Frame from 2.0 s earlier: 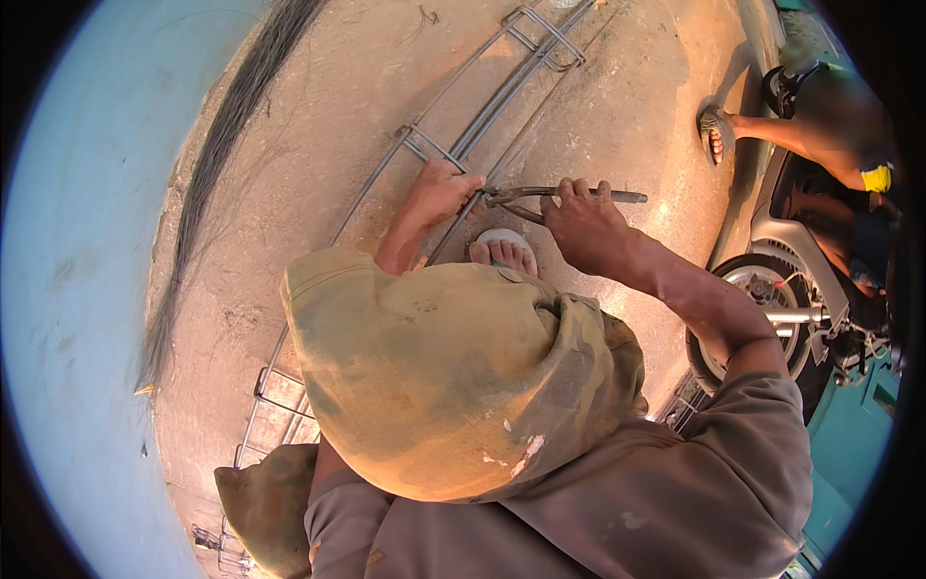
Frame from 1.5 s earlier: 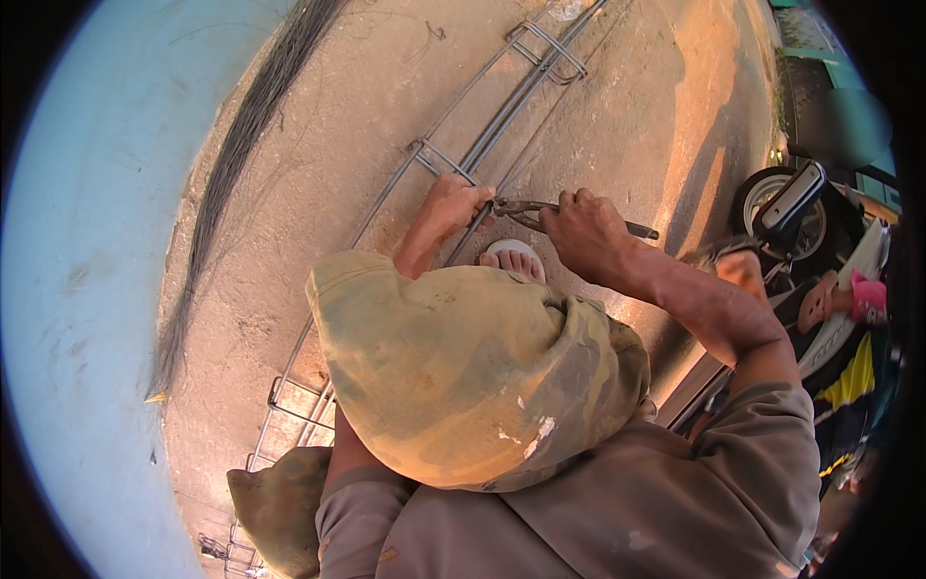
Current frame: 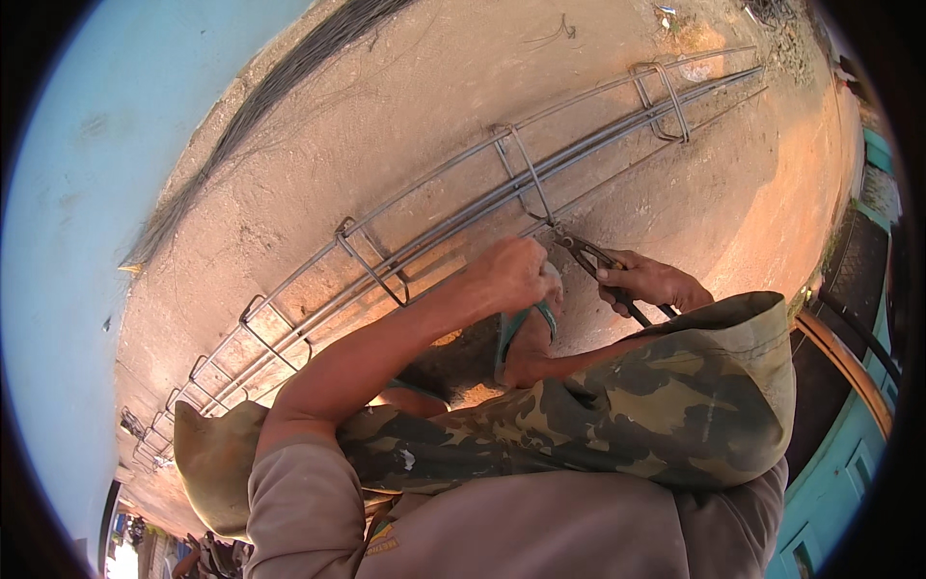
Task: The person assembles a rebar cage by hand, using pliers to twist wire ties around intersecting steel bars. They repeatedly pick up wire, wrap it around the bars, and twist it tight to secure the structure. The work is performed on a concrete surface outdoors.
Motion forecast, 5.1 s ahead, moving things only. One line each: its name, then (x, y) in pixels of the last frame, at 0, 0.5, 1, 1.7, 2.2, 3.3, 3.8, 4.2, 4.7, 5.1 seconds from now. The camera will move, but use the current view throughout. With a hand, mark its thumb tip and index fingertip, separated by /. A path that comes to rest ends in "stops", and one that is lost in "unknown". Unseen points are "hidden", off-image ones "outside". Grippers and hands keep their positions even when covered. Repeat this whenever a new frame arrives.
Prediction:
long-handled steel pliers: (605, 271) (609, 262) (609, 256) (607, 240) (606, 271) (606, 276) (607, 274) (617, 259) (612, 276) (613, 308)
thin piece of tie wire: (550, 223) (555, 223) (554, 219) (548, 211) (549, 220) (550, 221) (548, 220) (548, 222) (551, 229) (577, 186)
left hand: (548, 285)/(530, 275) (588, 214)/(593, 227) (587, 210)/(598, 222) (552, 196)/(531, 214) (612, 276)/(624, 258) (609, 272)/(617, 258) (611, 270)/(613, 257) (612, 259)/(605, 257) (600, 273)/(599, 265) (576, 309)/(590, 290)
right hand: (596, 274)/(603, 284) (604, 285)/(611, 288) (628, 283)/(632, 244) (645, 271)/(644, 243) (628, 293)/(618, 300) (613, 319)/(615, 310) (610, 308)/(611, 304) (625, 277)/(635, 257) (624, 304)/(618, 287) (627, 315)/(618, 314)

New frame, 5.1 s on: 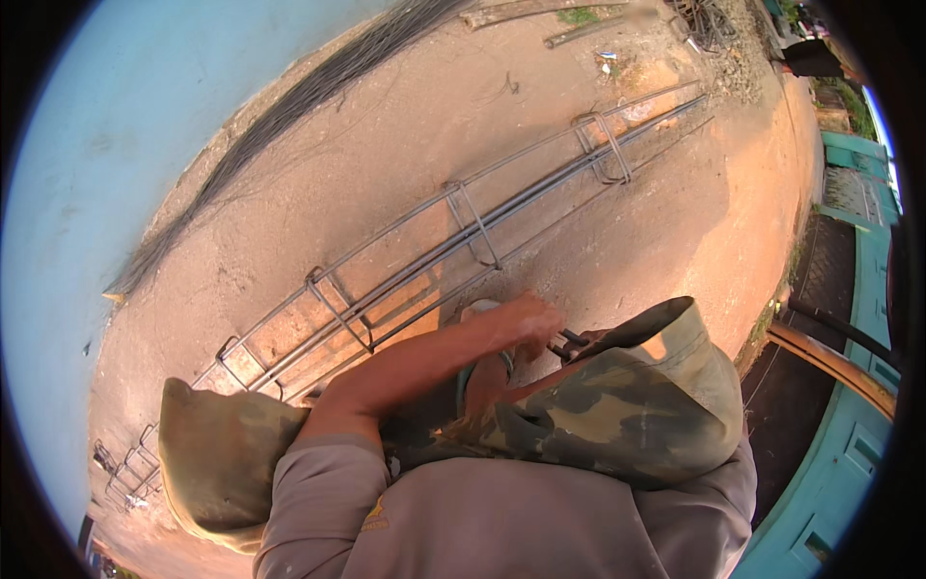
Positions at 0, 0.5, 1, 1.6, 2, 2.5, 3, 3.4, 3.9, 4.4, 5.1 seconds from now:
long-handled steel pliers: (564, 343) (607, 206) (553, 129) (469, 88) (435, 92) (498, 47) stops
square steel stirrup: (611, 146) (611, 146) (611, 146) (611, 146) (611, 146) (611, 146) (611, 157) (619, 134) (648, 129) (657, 123) (657, 123)
thin piece of tie wire: (524, 232) (556, 159) (486, 92) (434, 112) (403, 126) outside (599, 139) (609, 113) (612, 111) (634, 111) (605, 133)
left hand: (532, 349)/(544, 330) (561, 157)/(538, 169) (501, 97)/(507, 108) (433, 109)/(436, 107) (408, 123)/(409, 124) outside (596, 134)/(575, 121) (587, 123)/(571, 122) (581, 123)/(565, 121) (619, 113)/(589, 105) (589, 113)/(571, 113)
right hand: (579, 348)/(571, 349) (618, 241)/(621, 244) (591, 170)/(604, 141) (517, 79)/(484, 61) (467, 77)/(455, 62) (583, 12)/(563, 11) (611, 158)/(611, 167) (633, 136)/(632, 141) (660, 119)/(660, 123) (651, 131)/(645, 134) (628, 168)/(621, 166)

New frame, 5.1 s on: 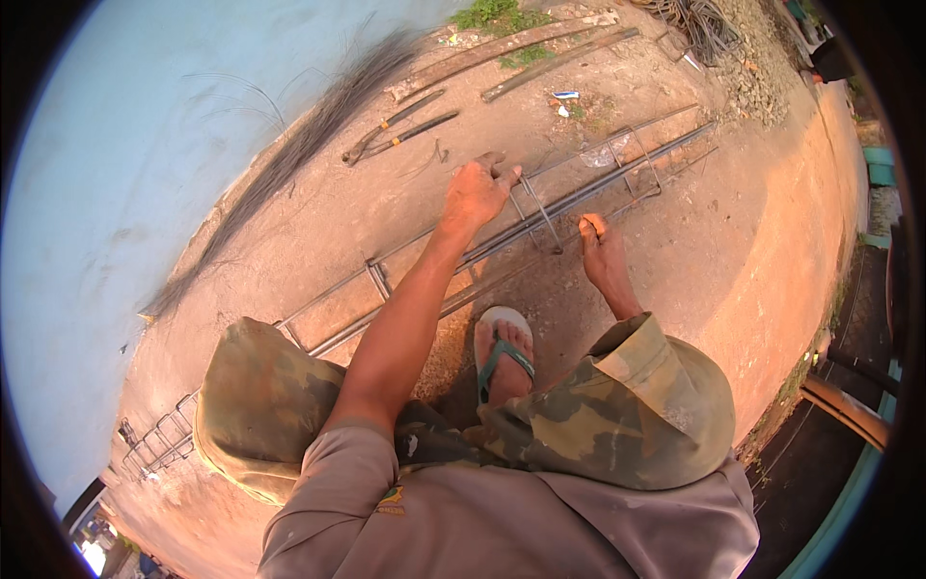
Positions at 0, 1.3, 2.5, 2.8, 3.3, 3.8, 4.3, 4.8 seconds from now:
thin piece of tie wire: (547, 191) (522, 185) (511, 187) (511, 188) (514, 194) (511, 192) (509, 187) (511, 183)
left hand: (520, 173)/(508, 173) (523, 178)/(516, 181) (515, 176)/(515, 181) (512, 166)/(514, 182) (512, 186)/(510, 185) (508, 203)/(500, 191) (502, 192)/(503, 177) (498, 188)/(499, 171)
right hand: (578, 227)/(575, 225) (528, 195)/(521, 198) (515, 195)/(515, 193) stops

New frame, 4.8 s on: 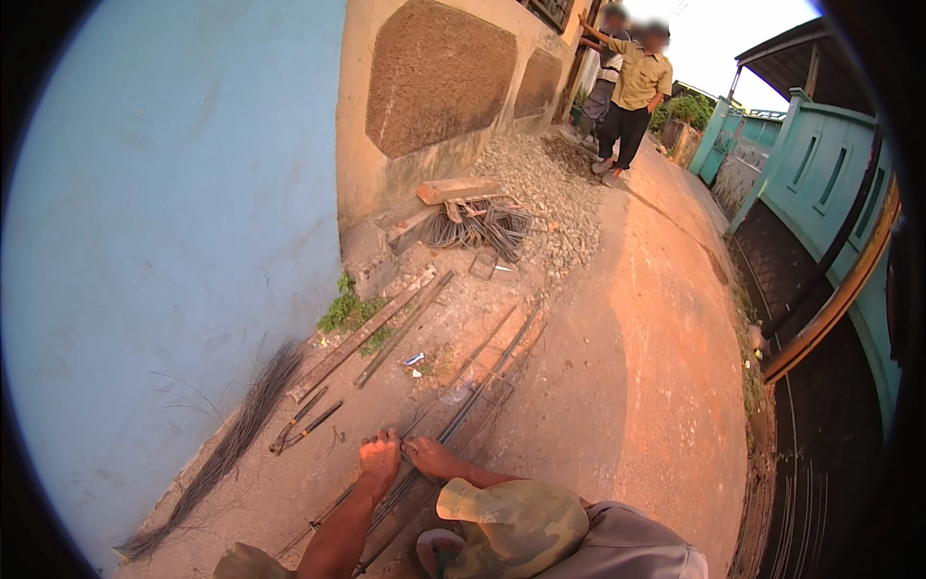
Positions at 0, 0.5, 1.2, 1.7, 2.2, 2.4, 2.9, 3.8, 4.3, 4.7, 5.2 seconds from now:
long-handled steel pliers: (301, 423) (301, 423) (301, 423) (301, 423) (301, 423) (304, 428) (297, 408) (436, 396) (426, 391) (414, 397) (398, 400)
square steel stirrup: hidden hidden (419, 463) (403, 465) (401, 467) (399, 469) (401, 466) (409, 463) (408, 463) stops
thin piece of tie wire: (401, 440) (395, 442) (410, 443) (395, 424) (404, 426) (404, 428) (400, 429) (405, 423) (407, 422) hidden hidden
left hand: (393, 447)/(389, 434) (390, 442)/(372, 431) (397, 439)/(373, 424) (414, 437)/(388, 425) (417, 437)/(402, 432) (413, 436)/(400, 433) (409, 435)/(395, 431) (412, 432)/(402, 430) (403, 426)/(401, 429) (395, 429)/(402, 405) (386, 427)/(389, 392)
right hand: (404, 448)/(405, 447) (403, 449)/(401, 445) (406, 447)/(406, 447) (402, 412)/(400, 412) (337, 417)/(313, 407) (330, 419)/(307, 415) (332, 420)/(346, 414) (477, 375)/(441, 371) (460, 362)/(422, 367) (446, 367)/(409, 375) (416, 371)/(404, 375)

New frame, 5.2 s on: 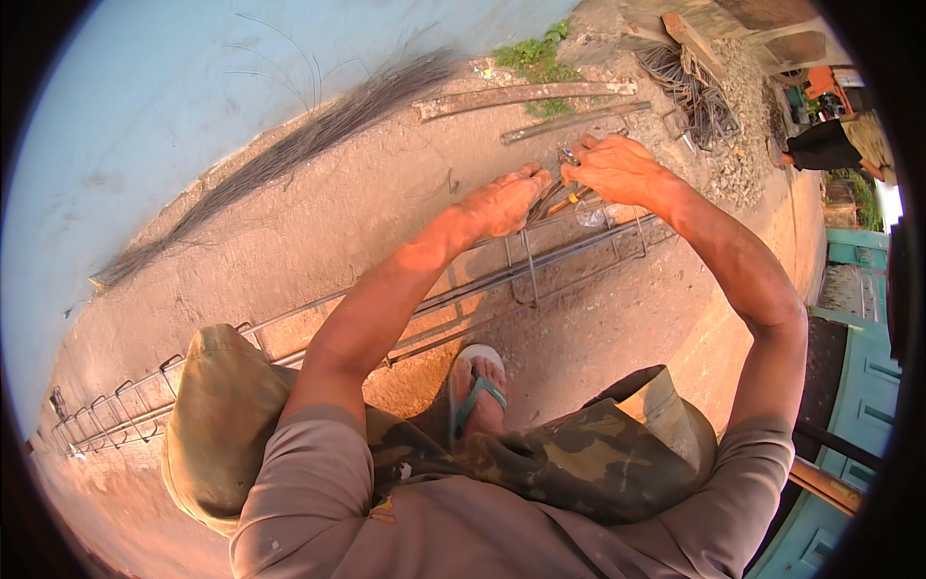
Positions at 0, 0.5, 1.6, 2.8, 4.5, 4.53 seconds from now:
long-handled steel pliers: (567, 194) (585, 194) (585, 178) (590, 182) (590, 192) (594, 195)
left hand: (517, 208)/(545, 172) (592, 216)/(575, 189) (593, 212)/(580, 202) (608, 207)/(591, 192) (600, 223)/(592, 205) (605, 227)/(595, 205)
right hand: (595, 175)/(577, 169) (612, 208)/(600, 190) (612, 173)/(601, 157) (611, 179)/(606, 164) (614, 195)/(612, 174) (617, 201)/(620, 182)

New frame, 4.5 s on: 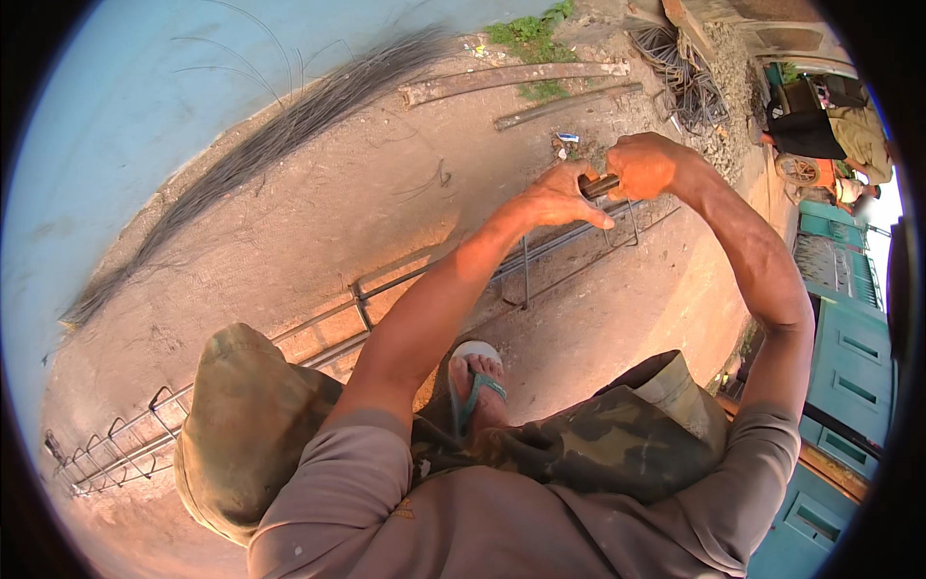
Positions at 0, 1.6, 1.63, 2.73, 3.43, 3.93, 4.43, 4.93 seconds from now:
long-handled steel pliers: (593, 188) (457, 128) stops
thin piece of tie wire: hidden (436, 95) (426, 93) (473, 102) (560, 225) (507, 300) (514, 293) (517, 288)
left hand: (606, 223)/(592, 197) (420, 117)/(434, 129) (413, 108)/(428, 122) (447, 81)/(450, 111) (534, 202)/(507, 180) (513, 227)/(499, 217) (509, 221)/(495, 205) (510, 219)/(502, 209)
right hand: (619, 198)/(622, 177) (474, 64)/(474, 40) (447, 64)/(448, 43) (517, 121)/(518, 120) (579, 281)/(578, 277) (505, 305)/(502, 317) (516, 291)/(507, 298) (521, 287)/(513, 296)

